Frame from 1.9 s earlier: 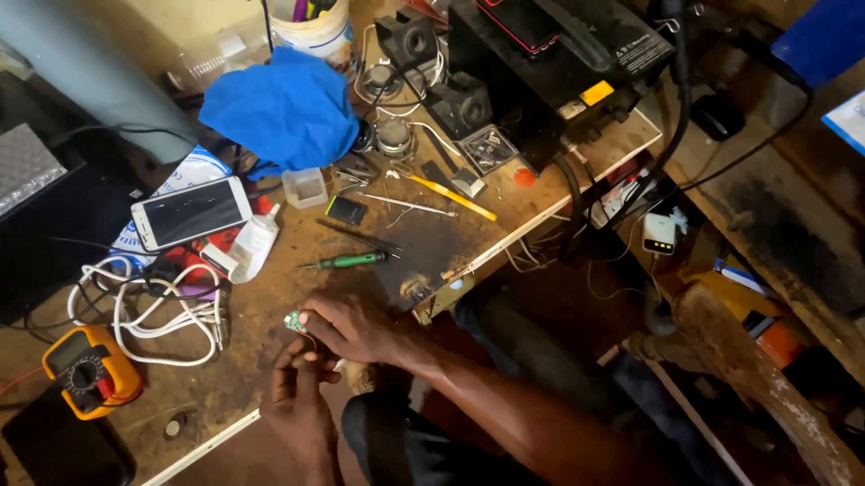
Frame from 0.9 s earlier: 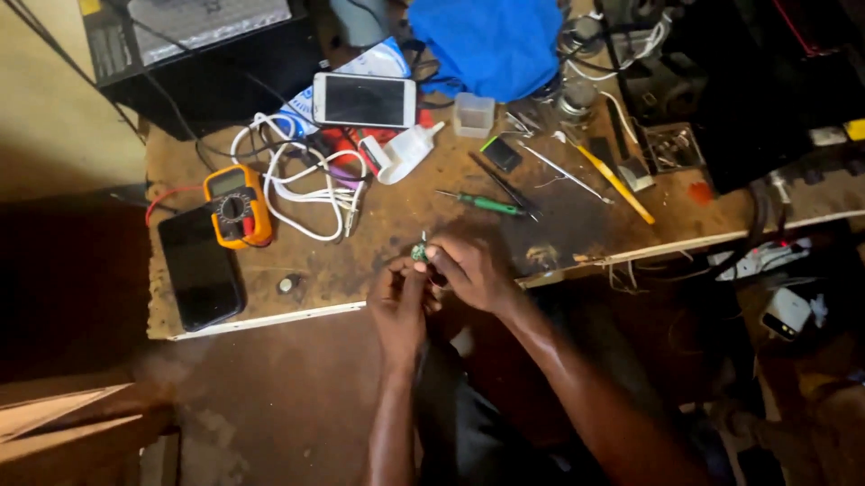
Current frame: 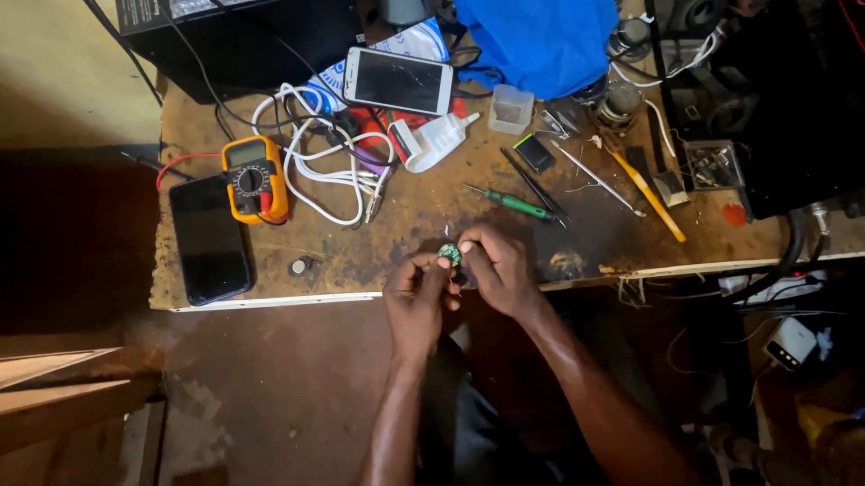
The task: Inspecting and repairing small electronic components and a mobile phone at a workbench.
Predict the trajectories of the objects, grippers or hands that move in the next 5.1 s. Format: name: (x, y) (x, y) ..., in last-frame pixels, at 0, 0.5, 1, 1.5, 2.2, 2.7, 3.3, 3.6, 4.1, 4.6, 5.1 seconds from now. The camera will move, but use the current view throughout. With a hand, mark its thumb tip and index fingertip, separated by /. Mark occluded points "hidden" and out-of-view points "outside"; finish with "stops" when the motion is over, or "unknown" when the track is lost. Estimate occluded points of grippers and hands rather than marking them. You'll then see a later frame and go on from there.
small green circuit board: (450, 254) (446, 256) (439, 254) (414, 250) (424, 246) (427, 251) (420, 251) (409, 249) stops
left hand: (443, 261)/(446, 262) (440, 261)/(442, 260) (434, 261)/(436, 259) (413, 257)/(407, 261) (423, 256)/(418, 261) (424, 260)/(420, 266) (417, 260)/(412, 266) (409, 258)/(405, 263) stops
right hand: (466, 243)/(461, 250) (484, 234)/(474, 244) (499, 222)/(485, 234) (493, 223)/(483, 239) (452, 248)/(436, 235) (458, 253)/(440, 258) (456, 252)/(443, 254) (459, 245)/(448, 243) (476, 239)/(465, 237) (487, 229)/(478, 234) (484, 230)/(481, 244)

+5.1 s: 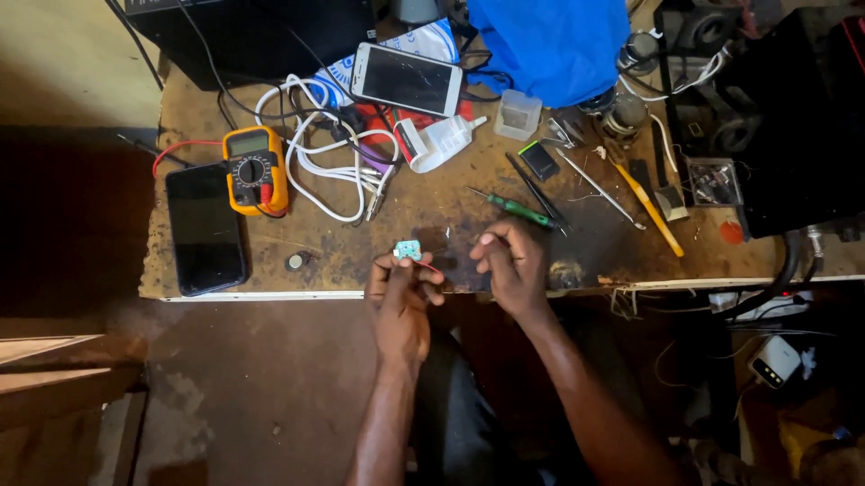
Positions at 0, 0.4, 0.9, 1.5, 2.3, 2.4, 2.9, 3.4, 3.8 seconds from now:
small green circuit board: (408, 250) (405, 264) (406, 267) (410, 268) (437, 254) (442, 257) (438, 192) stops
left hand: (406, 260)/(402, 263) (402, 269)/(400, 270) (397, 273)/(397, 271) (401, 271)/(399, 273) (432, 259)/(428, 262) (438, 266)/(435, 272) (424, 262)/(429, 255) (416, 263)/(427, 257) (433, 267)/(440, 262)
right hand: (487, 233)/(482, 247) (467, 253)/(474, 262) (465, 247)/(473, 267) (472, 235)/(472, 253) (427, 278)/(428, 265) (429, 266)/(432, 267) (465, 226)/(470, 202) (449, 234)/(458, 249) (455, 235)/(458, 245)

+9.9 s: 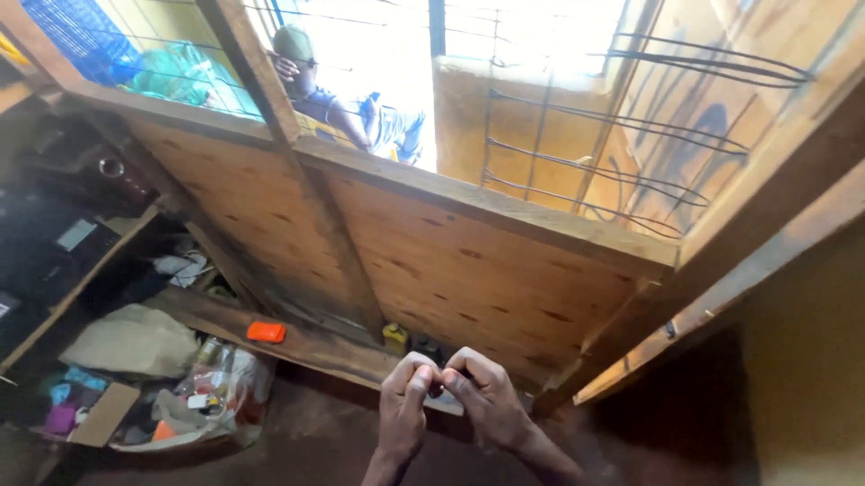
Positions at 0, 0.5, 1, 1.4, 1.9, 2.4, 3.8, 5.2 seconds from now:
left hand: (424, 372)/(435, 392) (308, 383)/(326, 393) (329, 365)/(340, 381) (372, 342)/(383, 357) (386, 334)/(399, 351) (378, 331)/(393, 350) (109, 386)/(130, 405) outside
right hand: (444, 377)/(446, 391) (346, 371)/(359, 391) (344, 358)/(353, 377) (381, 332)/(391, 350) (397, 323)/(408, 344) (390, 328)/(399, 344) (142, 390)/(160, 405) outside

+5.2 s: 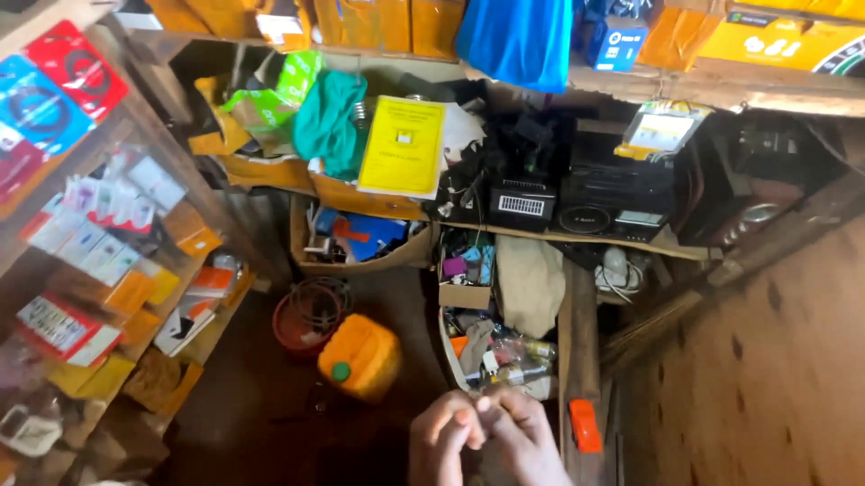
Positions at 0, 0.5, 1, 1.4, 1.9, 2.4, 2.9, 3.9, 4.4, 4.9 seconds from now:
orange box with white-lined lid holding old phones: hidden hidden hidden outside outside outside outside outside (113, 31) (195, 97)
left hand: (468, 413)/(470, 445) (427, 254)/(435, 281) (365, 113)/(367, 138) (258, 68)/(264, 91) (223, 25)/(231, 37) outside/(141, 8) outside/(142, 6) (46, 13)/(60, 41) (93, 90)/(104, 104) (171, 152)/(186, 144)
right hand: (479, 403)/(483, 432) (453, 243)/(457, 272) (380, 119)/(382, 129) (275, 75)/(281, 85) (240, 39)/(239, 38) (202, 15)/outside (203, 14)/outside (207, 14)/outside (218, 31)/outside (251, 79)/(246, 58)

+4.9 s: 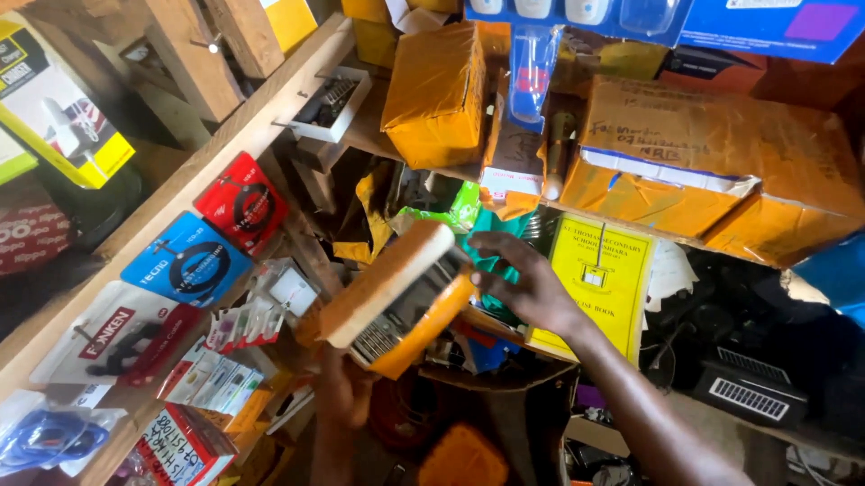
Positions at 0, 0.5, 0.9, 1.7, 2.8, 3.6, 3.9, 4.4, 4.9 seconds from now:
orange box with white-lined lid holding old phones: (401, 304) (578, 377) outside outside outside outside outside hidden hidden
black phone with exposed white label: hidden (552, 383) (552, 383) (552, 383) outside outside outside outside hidden
loose phone keypad: hidden (566, 362) (566, 362) outside hidden hidden hidden hidden hidden
left hand: (344, 334)/(358, 314) (488, 389)/(498, 353) (589, 459)/(608, 416) outside outside outside outside outside unknown
right hand: (474, 279)/(469, 245) (622, 345)/(618, 309) (745, 442)/(742, 412) outside outside outside outside unknown

